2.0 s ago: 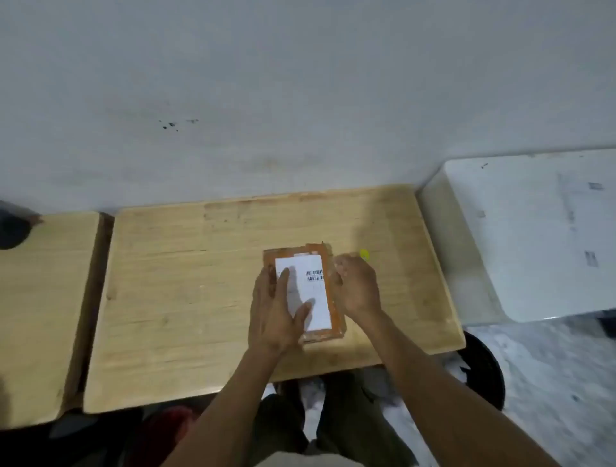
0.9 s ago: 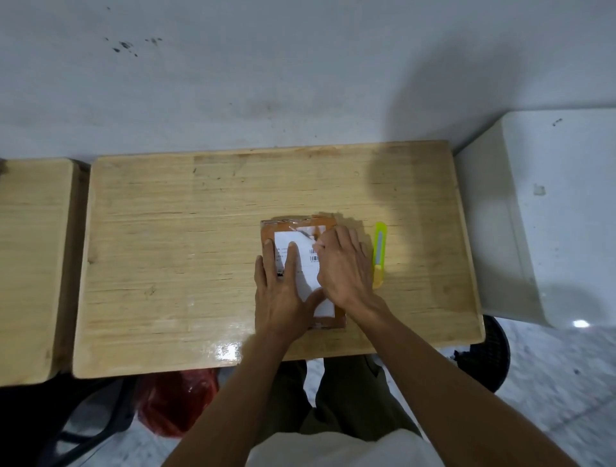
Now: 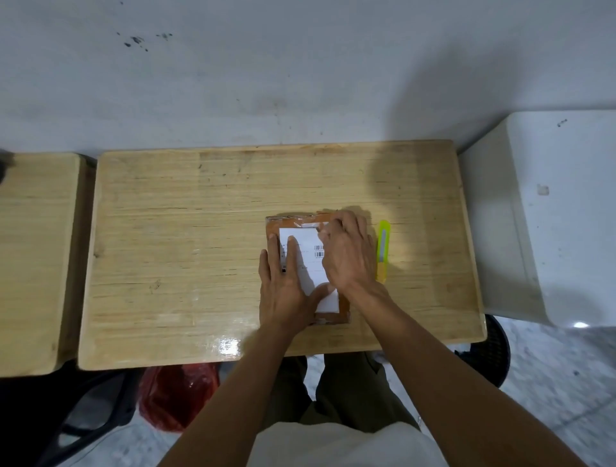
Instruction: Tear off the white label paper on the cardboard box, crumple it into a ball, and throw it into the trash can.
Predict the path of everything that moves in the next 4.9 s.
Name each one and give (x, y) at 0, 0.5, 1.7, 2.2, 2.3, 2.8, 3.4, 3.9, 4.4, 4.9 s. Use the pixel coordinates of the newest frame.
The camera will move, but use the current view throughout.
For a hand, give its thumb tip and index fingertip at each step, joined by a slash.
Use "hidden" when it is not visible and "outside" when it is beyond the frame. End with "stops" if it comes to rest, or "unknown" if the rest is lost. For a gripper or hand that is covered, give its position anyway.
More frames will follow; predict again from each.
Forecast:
white paper shipping label: (309, 269) (314, 267) (312, 272) (315, 251) (316, 252) (330, 238) (349, 247) (329, 259) (320, 253) (294, 224)
left hand: (336, 283)/(289, 238) (335, 285)/(281, 238) (341, 312)/(277, 254) (339, 313)/(275, 257) (336, 313)/(274, 259) (308, 231)/(286, 203) (316, 238)/(320, 220) (314, 240)/(306, 232) (306, 222)/(300, 225) (263, 195)/(269, 196)
right hand: (331, 243)/(326, 233) (335, 235)/(343, 246) (328, 255)/(323, 262) (345, 231)/(363, 246) (346, 235)/(359, 248) (375, 218)/(374, 234) (398, 218)/(387, 211) (363, 242)/(365, 223) (356, 224)/(352, 223) (440, 190)/(431, 201)

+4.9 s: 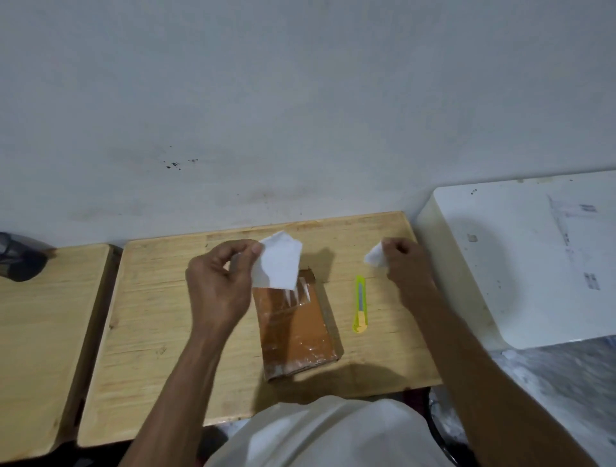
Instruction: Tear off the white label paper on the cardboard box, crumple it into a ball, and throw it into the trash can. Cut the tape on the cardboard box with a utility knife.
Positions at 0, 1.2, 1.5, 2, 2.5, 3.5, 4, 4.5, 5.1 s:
white paper shipping label: (277, 261) (348, 282) (442, 327) (569, 458) hidden hidden hidden hidden hidden
torn white paper piece: (375, 256) (436, 310) (503, 361) outside (559, 433) hidden hidden hidden hidden
left hand: (256, 244)/(260, 244) (343, 259)/(341, 269) (439, 304)/(438, 314) (562, 434)/(560, 446) (553, 412)/(536, 408) (500, 420)/(477, 398) (293, 453)/(283, 433) (294, 364)/(267, 340) (324, 331)/(286, 296)
right hand: (382, 238)/(378, 246) (454, 283)/(449, 287) (526, 337)/(521, 347) outside (588, 441)/(588, 450) (546, 414)/(540, 395) (365, 431)/(367, 409) (359, 330)/(364, 316) (360, 306)/(368, 298)

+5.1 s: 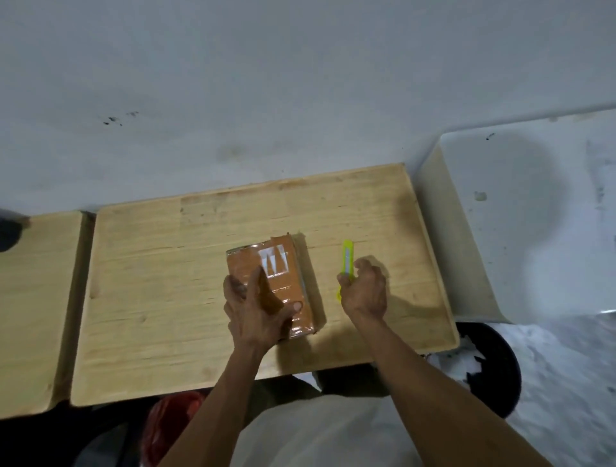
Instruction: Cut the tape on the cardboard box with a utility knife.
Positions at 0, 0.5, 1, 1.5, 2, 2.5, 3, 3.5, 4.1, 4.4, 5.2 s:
yellow-green utility knife: (346, 267) (344, 265) (333, 253) (320, 237) (275, 228) (256, 233) (260, 234) (288, 230) (313, 226) (318, 227) (322, 282)
left hand: (300, 304)/(259, 267) (300, 305)/(267, 264) (305, 291)/(268, 256) (302, 292)/(269, 251) (300, 291)/(266, 253) (301, 290)/(266, 253) (302, 290)/(266, 253) (299, 291)/(268, 252) (296, 291)/(265, 253) (297, 291)/(265, 254) (287, 277)/(264, 232)
right hand: (343, 275)/(354, 265) (348, 281)/(349, 269) (331, 263)/(330, 249) (325, 243)/(321, 237) (288, 223)/(277, 216) (272, 228)/(255, 218) (283, 229)/(263, 218) (305, 225)/(290, 214) (327, 220)/(319, 215) (333, 224)/(323, 218) (295, 299)/(332, 272)

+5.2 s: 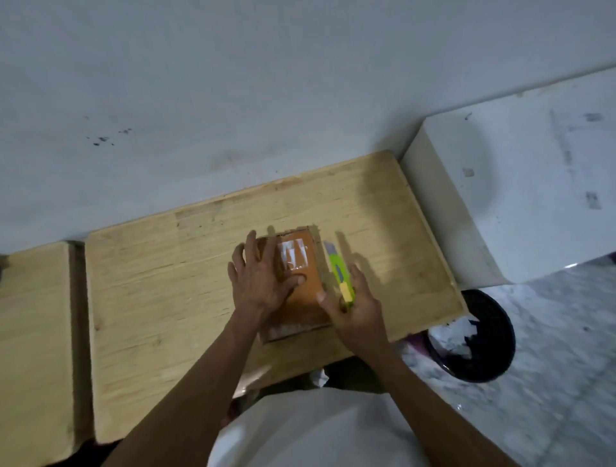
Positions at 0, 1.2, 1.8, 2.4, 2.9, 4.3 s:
yellow-green utility knife: (340, 273) (313, 240) (338, 252) (330, 253) (328, 251) (360, 316)
left hand: (305, 275)/(273, 234) (286, 300)/(242, 278) (305, 291)/(274, 252) (303, 292)/(273, 253) stops
right hand: (321, 294)/(349, 262) (310, 258)/(309, 234) (341, 280)/(348, 236) (332, 281)/(335, 240) (332, 283)/(336, 240) (369, 335)/(361, 302)

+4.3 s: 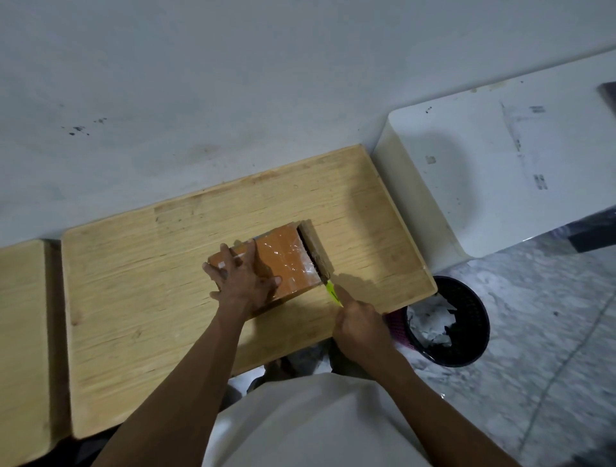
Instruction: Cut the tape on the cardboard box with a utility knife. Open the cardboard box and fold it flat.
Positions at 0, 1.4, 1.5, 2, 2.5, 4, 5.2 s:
brown taped cardboard box: (267, 268) (267, 268) (267, 268) (264, 273) (267, 279) (264, 247) (267, 279)
yellow-green utility knife: (333, 293) (349, 228) (347, 230) (351, 246) stops
left hand: (280, 279)/(252, 240) (280, 277)/(250, 239) (280, 277)/(249, 240) (268, 283)/(224, 267) (245, 285)/(208, 274) (233, 231)/(206, 222) (227, 309)/(190, 302)
right hand: (342, 310)/(335, 280) (359, 245)/(353, 224) (359, 247)/(353, 229) (304, 255)/(302, 231) (304, 264)/(310, 242) (288, 198)/(290, 199) (308, 285)/(315, 260)

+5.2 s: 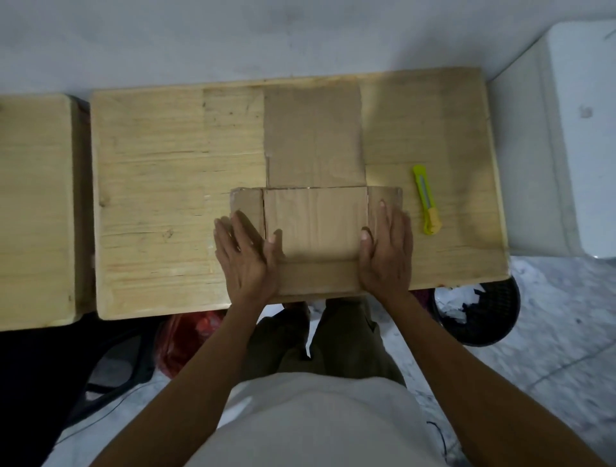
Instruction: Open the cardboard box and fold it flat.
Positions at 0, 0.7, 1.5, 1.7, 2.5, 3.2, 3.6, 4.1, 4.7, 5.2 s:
brown taped cardboard box: (316, 212) (310, 203) (308, 196) (307, 191) (308, 189) (312, 232) (315, 235) (316, 218) stops
left hand: (273, 235)/(232, 215) (273, 219)/(242, 199) (300, 225)/(279, 200) (295, 216)/(281, 199) (279, 183)/(251, 157) (273, 149)/(289, 179) (294, 190)/(296, 180) (299, 186)/(290, 158) (300, 206)/(282, 177) (301, 207)/(284, 179)
right hand: (369, 233)/(385, 206) (378, 198)/(398, 179) (330, 216)/(341, 194) (334, 205)/(343, 184) (355, 155)/(375, 147) (365, 144)/(349, 159) (328, 198)/(343, 174) (325, 185)/(342, 156) (327, 201)/(342, 172) (327, 202)/(344, 173)

